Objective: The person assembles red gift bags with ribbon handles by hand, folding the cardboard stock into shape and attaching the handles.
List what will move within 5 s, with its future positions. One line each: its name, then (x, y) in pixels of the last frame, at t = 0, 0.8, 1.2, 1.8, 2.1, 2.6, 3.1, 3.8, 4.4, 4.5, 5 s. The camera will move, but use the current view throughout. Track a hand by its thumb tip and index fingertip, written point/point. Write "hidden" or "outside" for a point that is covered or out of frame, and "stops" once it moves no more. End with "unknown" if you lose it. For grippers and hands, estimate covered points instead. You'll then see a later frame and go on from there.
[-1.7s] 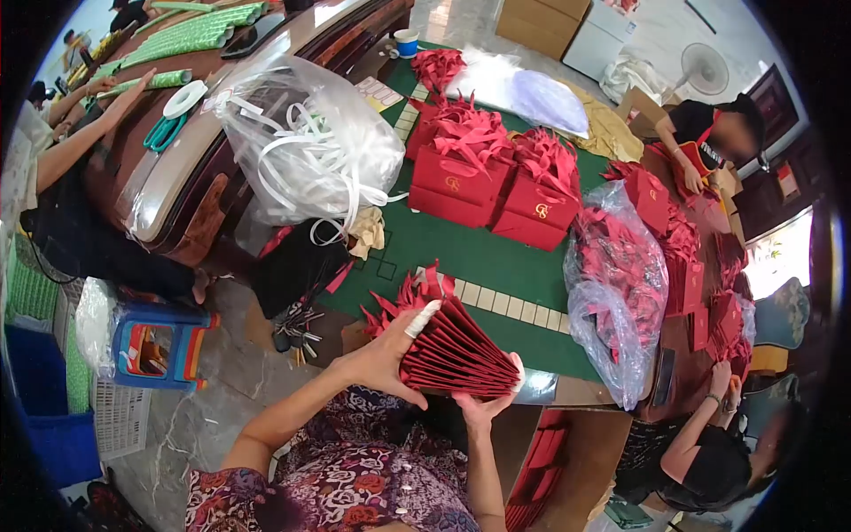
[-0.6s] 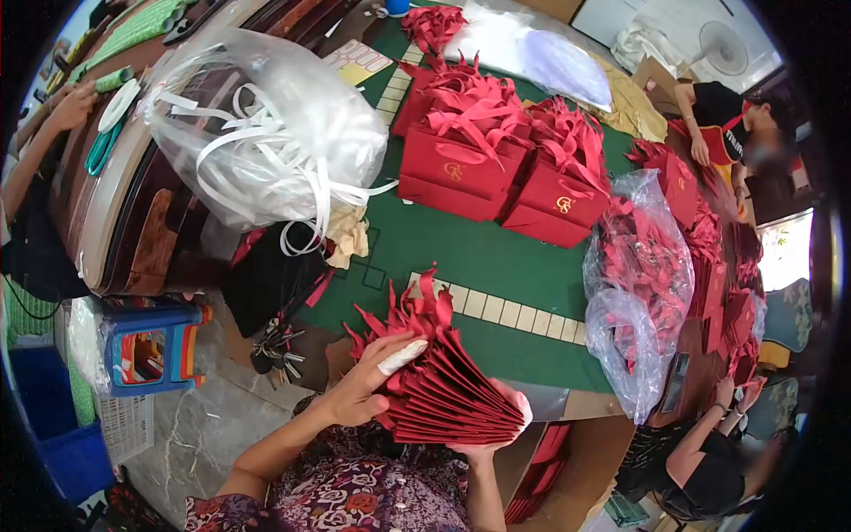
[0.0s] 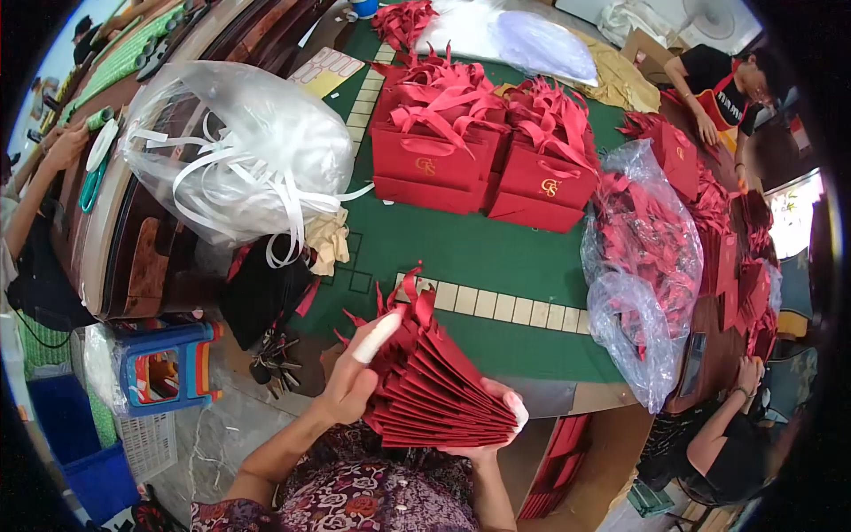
stack of red gift bags with ribbon handles: (428, 383) (430, 389) (424, 390) (432, 391) (441, 391) (442, 399) stops
left hand: (378, 371)/(396, 321) (387, 374)/(423, 324) (372, 436)/(406, 319) (407, 445)/(401, 330) (415, 431)/(415, 341) (421, 439)/(414, 345) (420, 443)/(413, 354) (422, 439)/(408, 335) (423, 420)/(421, 371) (420, 433)/(419, 363) (420, 426)/(418, 357)
right hand: (427, 449)/(511, 394) (431, 446)/(515, 394) (432, 445)/(516, 394) (434, 442)/(510, 388) (434, 436)/(516, 395) (437, 454)/(521, 396) (431, 448)/(509, 398) (432, 444)/(515, 393) (435, 434)/(502, 383) (437, 437)/(504, 379) (485, 440)/(507, 429)

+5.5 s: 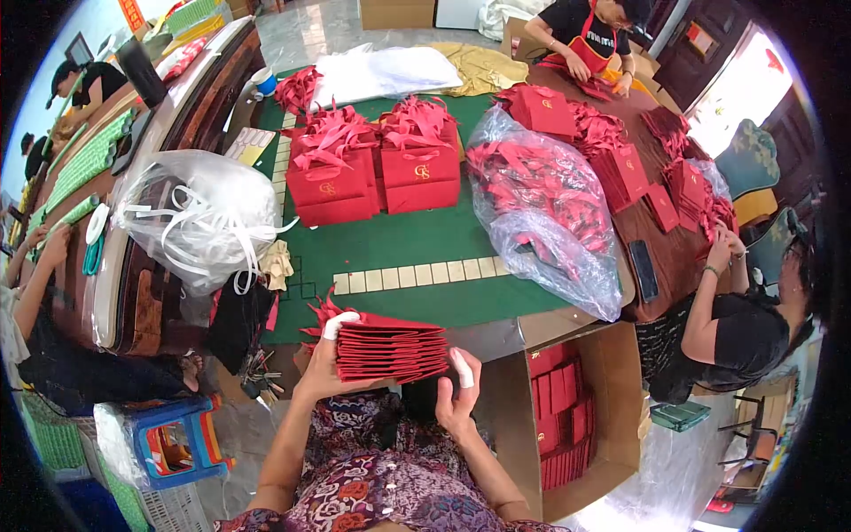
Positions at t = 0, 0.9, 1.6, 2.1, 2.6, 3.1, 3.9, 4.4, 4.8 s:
stack of red gift bags with ribbon handles: (386, 347) (378, 341) (377, 340) (378, 341) (380, 341) (376, 342) (372, 337) stops
small bunch of red gift bags: (420, 160) (420, 160) (420, 160) (421, 167) (422, 176) (385, 238) (370, 299) hidden hidden
left hand: (378, 380)/(353, 318) (372, 373)/(350, 319) (371, 375)/(348, 317) (371, 375)/(348, 320) (371, 376)/(349, 320) (371, 372)/(346, 317) (372, 379)/(329, 296) (378, 379)/(324, 294) (378, 366)/(320, 291)
right hand: (444, 375)/(453, 355) (446, 348)/(433, 324) (445, 198)/(467, 179) (447, 203)/(461, 195) (442, 222)/(455, 214) (425, 265)/(420, 248) (412, 310)/(397, 289) (409, 321)/(390, 302) (411, 307)/(385, 308)

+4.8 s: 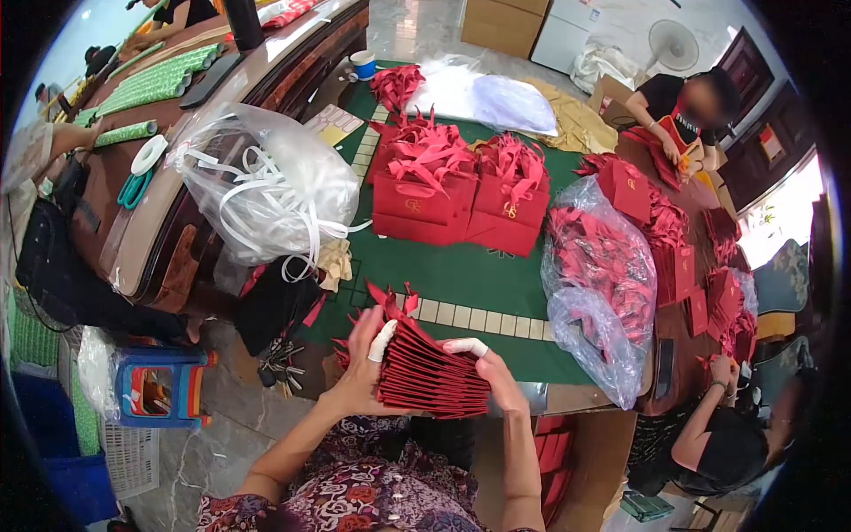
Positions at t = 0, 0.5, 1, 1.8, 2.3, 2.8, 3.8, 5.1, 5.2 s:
stack of red gift bags with ribbon handles: (425, 370) (432, 368) (432, 369) (430, 371) (432, 373) (417, 368) (407, 358) (454, 415) (455, 415)
left hand: (416, 400)/(390, 318) (416, 406)/(394, 313) (411, 409)/(397, 318) (408, 412)/(398, 321) (411, 415)/(397, 322) (410, 411)/(398, 323) (419, 380)/(413, 320) (405, 389)/(405, 376) (407, 387)/(409, 376)
right hand: (477, 361)/(446, 351) (509, 367)/(460, 344) (509, 385)/(484, 336) (510, 391)/(489, 339) (497, 380)/(481, 340) (410, 403)/(439, 342) (425, 379)/(438, 347) (500, 409)/(500, 391) (497, 412)/(498, 392)

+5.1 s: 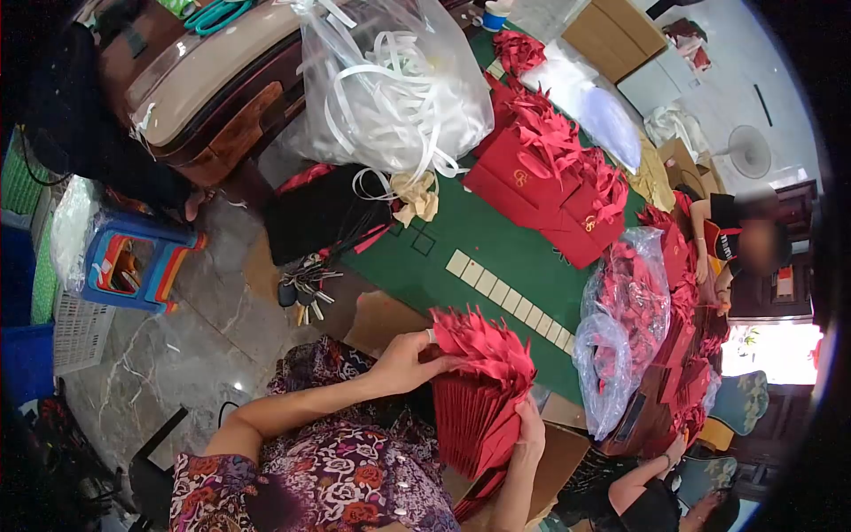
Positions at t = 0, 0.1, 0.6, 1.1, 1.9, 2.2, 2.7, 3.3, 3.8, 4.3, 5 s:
stack of red gift bags with ribbon handles: (479, 396) (481, 397) (478, 407) (474, 402) (471, 379) (462, 378) (458, 367) (457, 375) (457, 369) (465, 353) (478, 357)
left hand: (456, 360)/(457, 346) (457, 359)/(460, 347) (427, 309)/(433, 306) (448, 361)/(453, 346) (404, 330)/(403, 307) (454, 369)/(457, 341) (447, 347)/(437, 313) (456, 363)/(440, 322) (460, 346)/(454, 326) (466, 322)/(459, 305) (463, 374)/(457, 329)
right hand: (514, 402)/(513, 383) (514, 405)/(512, 384) (515, 409)/(514, 389) (502, 403)/(501, 384) (497, 385)/(499, 365) (487, 387)/(496, 367) (472, 393)/(488, 369) (490, 370)/(498, 362) (496, 355)/(502, 362) (473, 376)/(499, 350) (488, 371)/(502, 352)

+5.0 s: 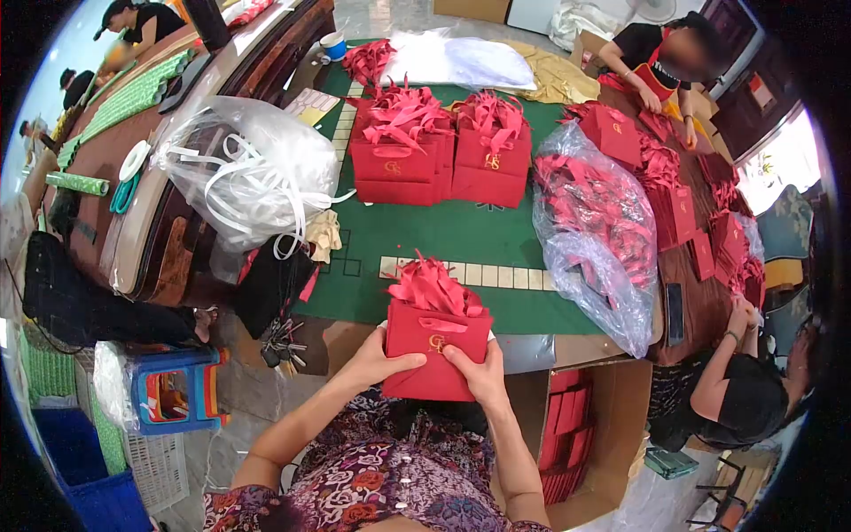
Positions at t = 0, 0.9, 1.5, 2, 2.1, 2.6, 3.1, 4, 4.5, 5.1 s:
stack of red gift bags with ribbon handles: (435, 338) (456, 340) (483, 316) (559, 72) (553, 55) (550, 106) (553, 120) (558, 124) (563, 113) (563, 113)
left hand: (423, 359)/(409, 322) (440, 363)/(429, 304) (479, 332)/(469, 280) (553, 70)/(549, 71) (548, 49)/(544, 50) (548, 102)/(534, 98) (550, 119)/(530, 112) (552, 119)/(527, 115) (586, 131)/(565, 102) (478, 231)/(458, 194)
right hand: (446, 347)/(460, 323) (491, 327)/(490, 300) (526, 303)/(514, 290) (540, 322)/(544, 311) (535, 321)/(541, 310) (533, 323)/(542, 310) (534, 327)/(538, 312) (537, 318)/(540, 308) (534, 319)/(537, 309) (515, 201)/(540, 177)

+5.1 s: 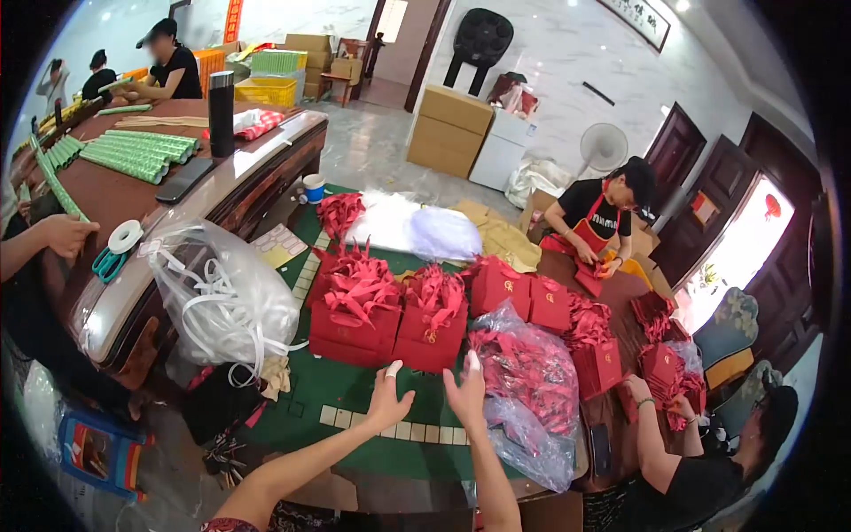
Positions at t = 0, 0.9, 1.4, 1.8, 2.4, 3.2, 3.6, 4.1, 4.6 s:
stack of red gift bags with ribbon handles: (431, 330) (431, 330) (431, 329) (431, 328) (439, 331) (351, 451) (349, 461) (357, 462) (363, 467)
left hand: (411, 393)/(398, 361) (413, 391)/(398, 359) (412, 390)/(398, 360) (412, 392)/(400, 360) (411, 392)/(401, 362) (327, 470)/(288, 435) (291, 476)/(291, 445) (351, 498)/(354, 415) (360, 495)/(345, 421)
right hand: (446, 370)/(471, 351) (438, 329)/(449, 315) (439, 326)/(440, 318) (437, 327)/(442, 318) (445, 329)/(459, 317) (385, 489)/(392, 457) (374, 495)/(383, 460) (374, 496)/(384, 463) (379, 499)/(400, 459)

